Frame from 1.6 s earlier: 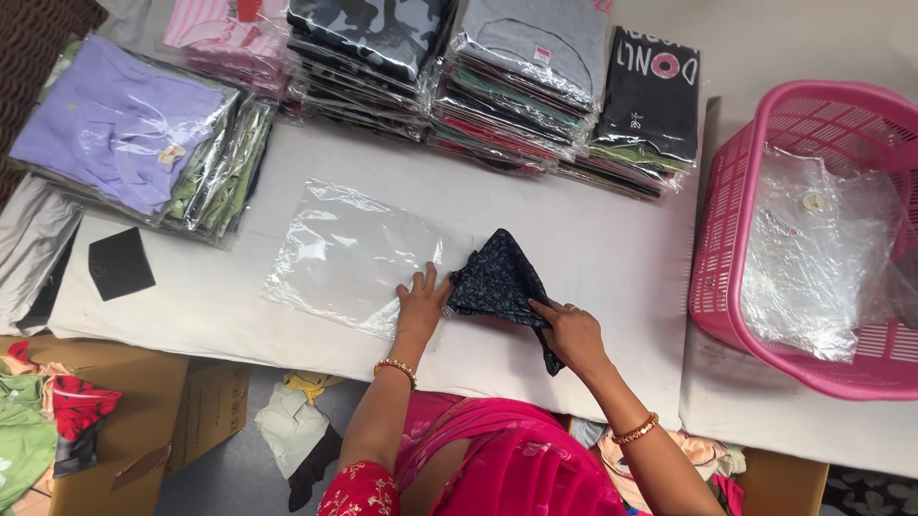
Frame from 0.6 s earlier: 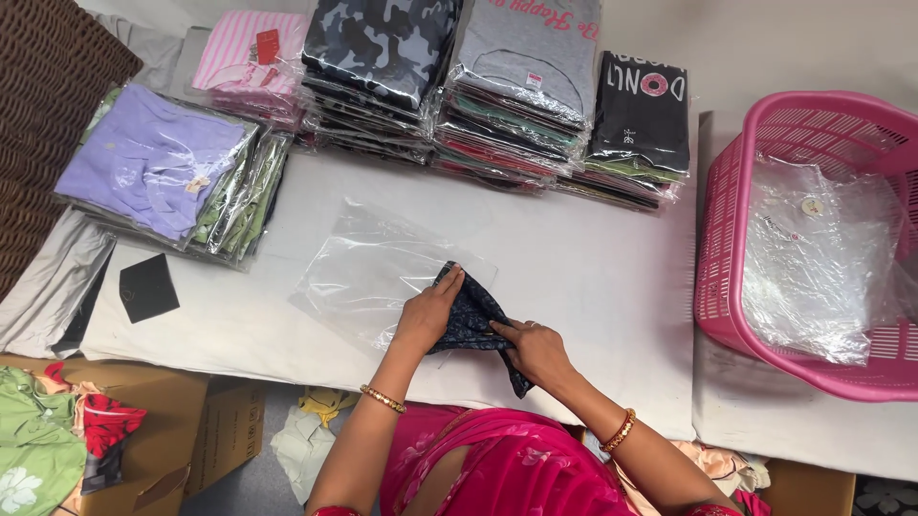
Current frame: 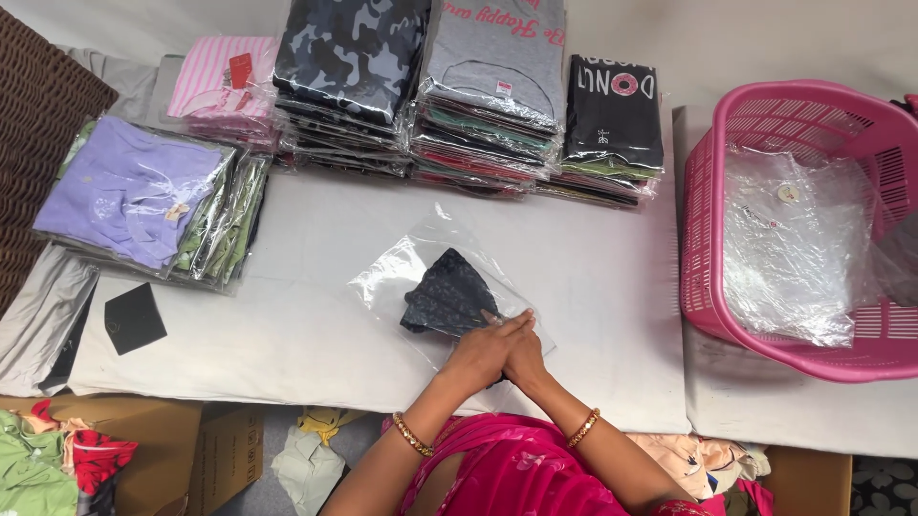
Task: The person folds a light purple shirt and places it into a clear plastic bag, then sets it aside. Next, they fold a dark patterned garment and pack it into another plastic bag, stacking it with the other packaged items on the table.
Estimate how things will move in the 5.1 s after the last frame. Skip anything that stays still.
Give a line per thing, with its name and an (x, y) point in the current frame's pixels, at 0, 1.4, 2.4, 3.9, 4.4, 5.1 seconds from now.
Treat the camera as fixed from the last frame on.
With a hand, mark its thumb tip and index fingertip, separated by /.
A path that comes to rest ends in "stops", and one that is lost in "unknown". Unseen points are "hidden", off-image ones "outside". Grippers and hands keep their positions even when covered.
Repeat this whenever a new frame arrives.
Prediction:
clear plastic bag: (445, 291) (459, 291) (460, 299) (448, 307) (449, 309) (451, 291)
left hand: (495, 353)/(531, 318) (480, 392)/(483, 403) (437, 383)/(457, 357) (416, 379)/(416, 374) (407, 375)/(399, 371) (405, 363)/(406, 365)
right hand: (493, 341)/(493, 325) (468, 364)/(451, 328) (563, 326)/(544, 312) (523, 359)/(521, 354) (521, 350)/(526, 349) (529, 328)/(529, 337)

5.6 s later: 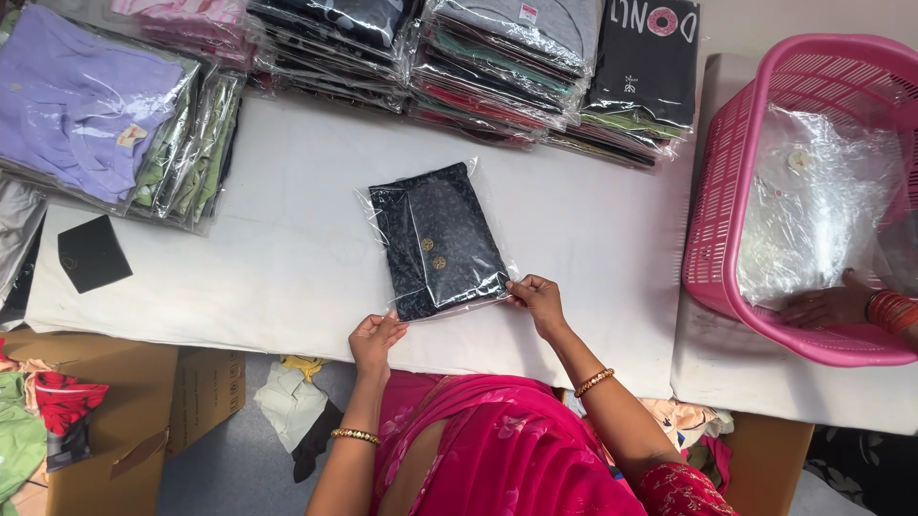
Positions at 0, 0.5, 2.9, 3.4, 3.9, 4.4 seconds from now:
dark navy patterned garment: (438, 241) (434, 244) outside outside outside (263, 11)
clear plastic bag: (438, 241) (434, 244) outside outside outside (263, 11)
left hand: (393, 314)/(392, 323) (397, 318)/(382, 311) (284, 47)/(275, 58) (248, 1)/outside (319, 56)/(307, 5) outside

